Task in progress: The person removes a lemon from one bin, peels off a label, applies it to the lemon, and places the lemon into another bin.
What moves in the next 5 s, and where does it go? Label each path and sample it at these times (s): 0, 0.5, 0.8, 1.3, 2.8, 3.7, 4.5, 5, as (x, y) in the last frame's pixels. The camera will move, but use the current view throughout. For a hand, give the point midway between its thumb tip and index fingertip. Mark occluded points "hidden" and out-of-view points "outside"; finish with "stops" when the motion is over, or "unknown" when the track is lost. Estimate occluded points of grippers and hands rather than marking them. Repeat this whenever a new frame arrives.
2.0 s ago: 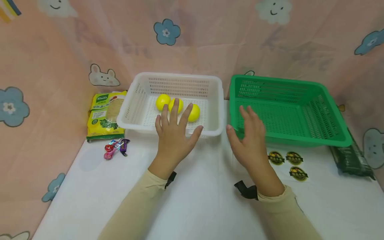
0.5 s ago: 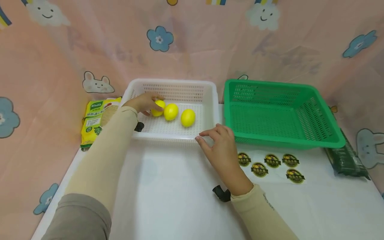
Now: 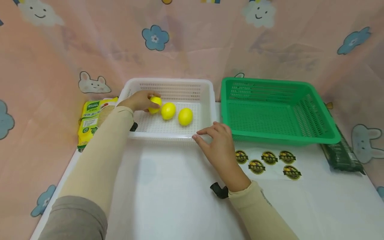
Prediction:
yellow lemon: (154, 105) (169, 88) (179, 133) (183, 168) (189, 165) stops
round black and gold sticker: (241, 157) (241, 157) (241, 157) (241, 157) (241, 157) (240, 152) (243, 160) (249, 162)
sticker backing sheet: (265, 165) (265, 165) (265, 165) (265, 165) (265, 165) (263, 158) (257, 161) (257, 166)
left hand: (167, 102) (178, 85) (188, 128) (192, 162) (245, 157) (242, 151) (241, 156) (229, 160)
right hand: (201, 136) (201, 135) (201, 135) (201, 135) (253, 155) (251, 152) (256, 159) (263, 162)

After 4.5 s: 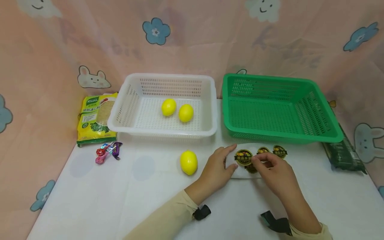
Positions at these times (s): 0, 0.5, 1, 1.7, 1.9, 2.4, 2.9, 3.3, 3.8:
yellow lemon: (189, 163) (189, 163) (190, 162) (200, 153) (200, 155) (203, 156) (207, 162) (205, 160) (203, 157)
round black and gold sticker: (244, 158) (250, 160) (224, 159) (207, 153) (207, 154) (208, 154) (208, 159) (206, 158) (203, 156)
left hand: (242, 154) (229, 158) (201, 158) (208, 152) (207, 150) (206, 148) (209, 150) (204, 149) (200, 146)
right hand: (257, 157) (264, 161) (236, 159) (220, 153) (220, 153) (216, 146) (214, 146) (223, 144) (215, 154)

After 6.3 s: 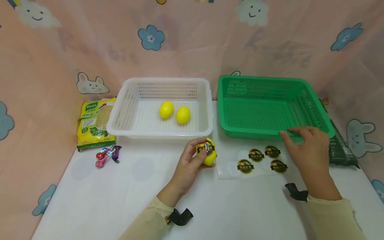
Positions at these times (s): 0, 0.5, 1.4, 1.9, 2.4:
yellow lemon: (206, 152) (233, 116) (250, 119) (253, 121) (253, 121)
round black and gold sticker: (205, 148) (232, 112) hidden hidden (261, 120)
left hand: (212, 145) (240, 109) (262, 114) (265, 111) (261, 103)

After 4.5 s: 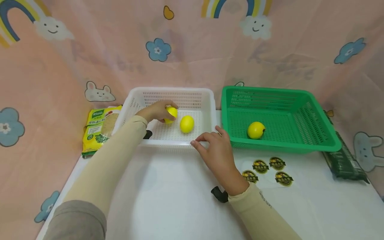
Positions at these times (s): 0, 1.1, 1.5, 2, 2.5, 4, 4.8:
yellow lemon: (170, 115) (180, 176) (182, 175) (183, 174) hidden (185, 173) (185, 173)
round black and gold sticker: (250, 177) (250, 177) (250, 177) (250, 177) (250, 177) (245, 175) (271, 172)
sticker backing sheet: (257, 173) (257, 173) (257, 173) (257, 173) (257, 173) (247, 168) (254, 173)
left hand: (183, 114) (192, 173) (194, 172) (194, 171) (220, 173) (242, 173) (237, 170)
right hand: (200, 143) (200, 142) (201, 142) (258, 146) (263, 170) (258, 174) (283, 172)

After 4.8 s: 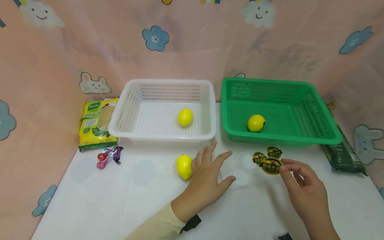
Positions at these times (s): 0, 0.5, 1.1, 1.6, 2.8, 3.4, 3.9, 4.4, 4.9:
yellow lemon: (185, 167) (185, 167) (205, 154) (211, 157) (218, 161) (218, 163) (218, 162) (219, 165) (221, 165)
round black and gold sticker: (271, 166) (258, 166) (225, 156) (220, 158) (220, 160) (220, 163) (219, 161) (222, 165) (224, 166)
left hand: (237, 164) (197, 163) (212, 154) (219, 155) (215, 150) (216, 152) (215, 152) (216, 155) (219, 156)
right hand: (284, 167) (270, 167) (239, 156) (233, 156) (220, 149) (218, 156) (217, 160) (220, 159) (220, 163)

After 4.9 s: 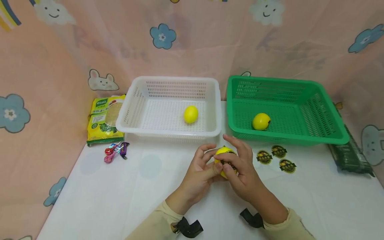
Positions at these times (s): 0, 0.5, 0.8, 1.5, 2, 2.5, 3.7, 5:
yellow lemon: (226, 162) (225, 161) (229, 165) (224, 164) (219, 162) (228, 150) (253, 105) (246, 107)
round black and gold sticker: (229, 163) (227, 160) (232, 164) (225, 161) (221, 158) (231, 144) hidden hidden
left hand: (224, 153) (224, 150) (228, 153) (226, 154) (221, 153) (231, 140) (270, 102) (206, 105)
right hand: (225, 160) (237, 151) (235, 156) (294, 127) (312, 132) (308, 138) (309, 138) (271, 115)

